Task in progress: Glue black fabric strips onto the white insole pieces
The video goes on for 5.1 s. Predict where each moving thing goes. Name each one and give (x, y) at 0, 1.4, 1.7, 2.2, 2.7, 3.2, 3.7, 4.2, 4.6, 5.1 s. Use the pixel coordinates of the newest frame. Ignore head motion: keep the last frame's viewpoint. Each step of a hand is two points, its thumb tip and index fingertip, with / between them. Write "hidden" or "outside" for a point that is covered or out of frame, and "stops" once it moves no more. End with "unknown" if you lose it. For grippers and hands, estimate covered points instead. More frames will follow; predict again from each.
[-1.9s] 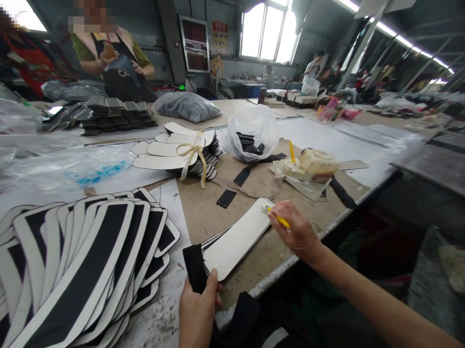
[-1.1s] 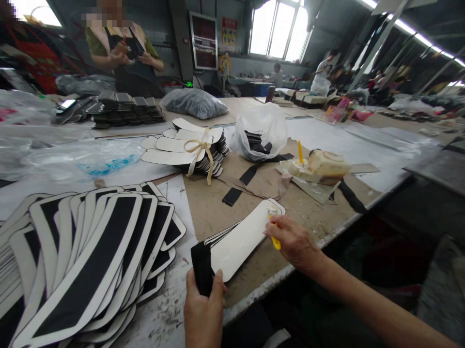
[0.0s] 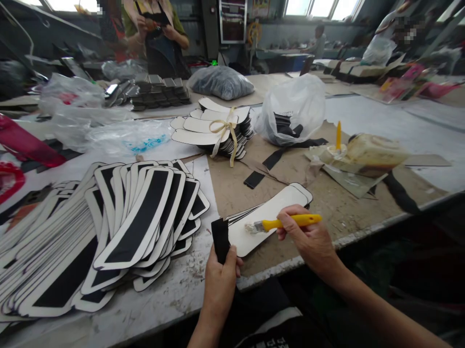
yellow-handled glue brush: (282, 223) (357, 251) (327, 252) (333, 254) (322, 269) (289, 286) (314, 297) (375, 260) (288, 248) (268, 243)
bunch of black fabric strips: (221, 241) (230, 259) (230, 250) (227, 261) (219, 269) (241, 278) (271, 287) (233, 297) (234, 253) (225, 252)
white insole piece: (266, 219) (286, 245) (277, 241) (277, 249) (283, 248) stops
black fabric strip: hidden hidden hidden hidden hidden hidden (282, 259) (359, 237) (281, 258) (272, 250)
left hand: (236, 244)/(232, 246) (249, 263)/(243, 274) (248, 253)/(241, 261) (249, 265)/(240, 272) (234, 269)/(237, 284) (260, 285)/(267, 289) (288, 295)/(291, 300) (258, 299)/(254, 306) (249, 259)/(243, 275) (241, 261)/(236, 278)
right hand: (280, 214)/(279, 220) (345, 224)/(338, 239) (302, 224)/(303, 236) (306, 225)/(306, 239) (295, 237)/(293, 254) (254, 263)/(261, 278) (288, 258)/(293, 264) (350, 232)/(351, 241) (266, 253)/(275, 257) (251, 247)/(254, 246)

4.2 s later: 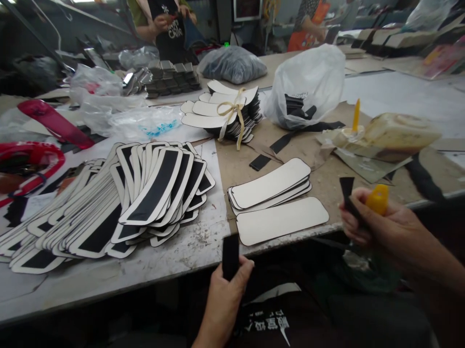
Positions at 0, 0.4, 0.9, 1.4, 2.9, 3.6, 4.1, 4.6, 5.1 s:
yellow-handled glue brush: (367, 228) (284, 220) (267, 218) (267, 216) (265, 218) (338, 220) (336, 215) (347, 215) (347, 218)
bunch of black fabric strips: (230, 256) (233, 222) (226, 221) (225, 219) (228, 217) (229, 225) stops
black fabric strip: (354, 208) (277, 228) (270, 224) (271, 223) (273, 225) (274, 227) (273, 226) (278, 225) (280, 224)
left hand: (252, 259)/(249, 266) (247, 228)/(240, 241) (240, 230)/(234, 242) (239, 229)/(233, 244) (245, 224)/(232, 237) (247, 229)/(233, 247) (247, 230)/(235, 250) stops
right hand: (344, 202)/(346, 213) (262, 223)/(271, 228) (250, 220)/(254, 220) (251, 219)/(253, 221) (253, 222)/(254, 220) (307, 211)/(312, 214) (305, 210)/(313, 213) (317, 204)/(326, 206) (315, 209)/(323, 215)

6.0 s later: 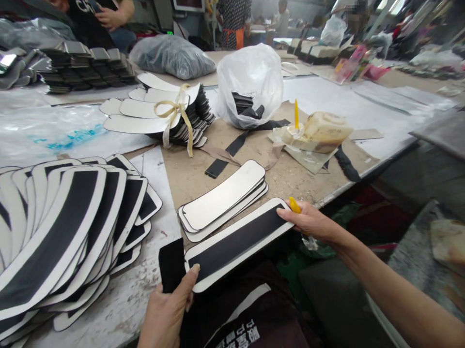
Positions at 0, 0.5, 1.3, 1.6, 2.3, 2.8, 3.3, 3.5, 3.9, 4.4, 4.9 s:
yellow-handled glue brush: (302, 223) (294, 231) (294, 234) (296, 234) (300, 233) (297, 235) (301, 228) (256, 285) (286, 249) (303, 240) (300, 241)
bunch of black fabric strips: (172, 266) (165, 269) (162, 270) (163, 270) (160, 280) (155, 279) (160, 277) (162, 276) (163, 276) (157, 281) (157, 286)
white insole piece: (238, 244) (234, 248) (238, 249) (240, 248) (240, 251) (236, 251) (225, 258) (225, 257) (223, 259) (227, 262) (229, 266)
black fabric strip: (238, 243) (238, 245) (240, 246) (241, 246) (238, 250) (238, 248) (228, 253) (227, 251) (225, 254) (229, 255) (230, 259)
left hand: (199, 266)/(183, 295) (192, 269)/(179, 299) (191, 270)/(180, 300) (193, 269)/(186, 282) (197, 272)/(189, 281) (187, 274)/(183, 280) (192, 274)/(190, 294) (195, 273)/(192, 300) (195, 274)/(192, 296) (192, 281)/(187, 302) (194, 287)/(188, 292)
right hand: (278, 211)/(287, 221) (274, 218)/(285, 226) (276, 220)/(284, 227) (275, 219)/(283, 227) (280, 214)/(288, 223) (276, 216)/(281, 222) (278, 219)/(273, 215) (235, 284)/(217, 271) (266, 241)/(250, 231) (281, 217)/(279, 222) (275, 219)/(283, 231)

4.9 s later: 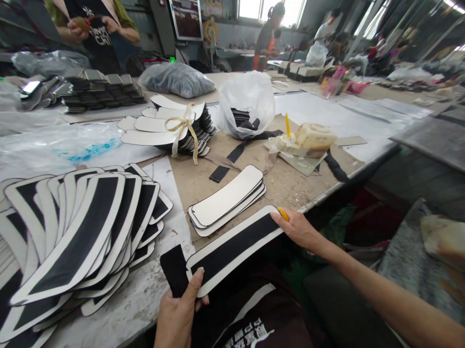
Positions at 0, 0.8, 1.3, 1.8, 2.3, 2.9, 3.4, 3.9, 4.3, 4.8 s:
yellow-handled glue brush: (296, 230) (287, 224) (286, 220) (287, 218) (284, 215) (278, 231) (281, 221) stops
right hand: (273, 212)/(281, 224) (267, 211)/(273, 222) (266, 210)/(273, 219) (269, 215)/(264, 212) (269, 214)/(265, 212) (265, 234)/(260, 230) (260, 218)/(262, 217) (262, 214)/(264, 217) (262, 217)/(269, 217) (262, 218)/(268, 217)

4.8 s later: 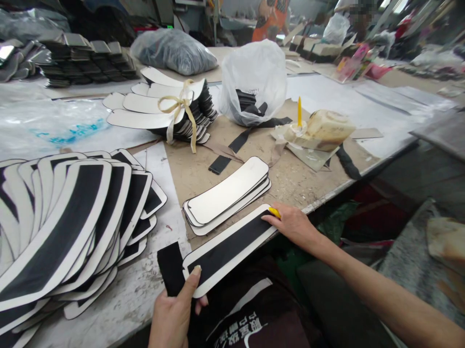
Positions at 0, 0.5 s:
right hand: (265, 217)/(271, 215) (271, 213)/(279, 210)

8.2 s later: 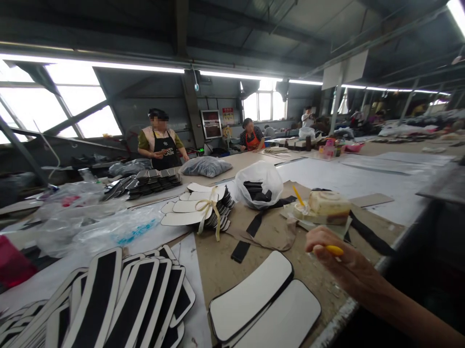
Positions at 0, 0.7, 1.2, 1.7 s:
yellow-handled glue brush: (325, 250) (295, 289) (306, 300) (306, 319)
right hand: (314, 248)/(308, 255) (308, 266)/(307, 268) (317, 291)/(318, 292) (310, 306)/(310, 304)

